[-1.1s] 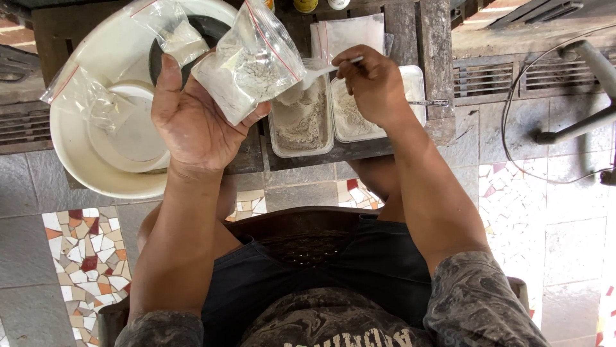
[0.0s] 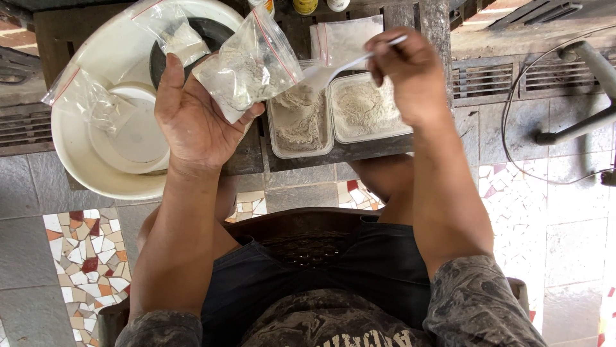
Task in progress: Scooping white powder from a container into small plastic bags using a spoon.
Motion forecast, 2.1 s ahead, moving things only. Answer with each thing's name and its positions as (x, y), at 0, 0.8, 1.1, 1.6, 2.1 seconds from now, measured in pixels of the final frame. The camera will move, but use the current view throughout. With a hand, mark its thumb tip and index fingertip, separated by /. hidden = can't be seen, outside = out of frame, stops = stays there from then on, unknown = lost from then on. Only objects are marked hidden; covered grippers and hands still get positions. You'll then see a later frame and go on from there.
clear zip bag of powder: (248, 67) (266, 81) (268, 85) (267, 84) (278, 91)
white plastic spoon: (346, 66) (377, 50) (372, 52) (378, 49) (336, 72)
left hand: (174, 59)/(233, 44) (197, 60)/(253, 66) (201, 63)/(258, 66) (197, 62)/(253, 67) (213, 67)/(269, 71)
right hand: (378, 48)/(373, 50) (439, 27)/(430, 31) (431, 31)/(425, 36) (437, 27)/(432, 29) (376, 72)/(364, 72)

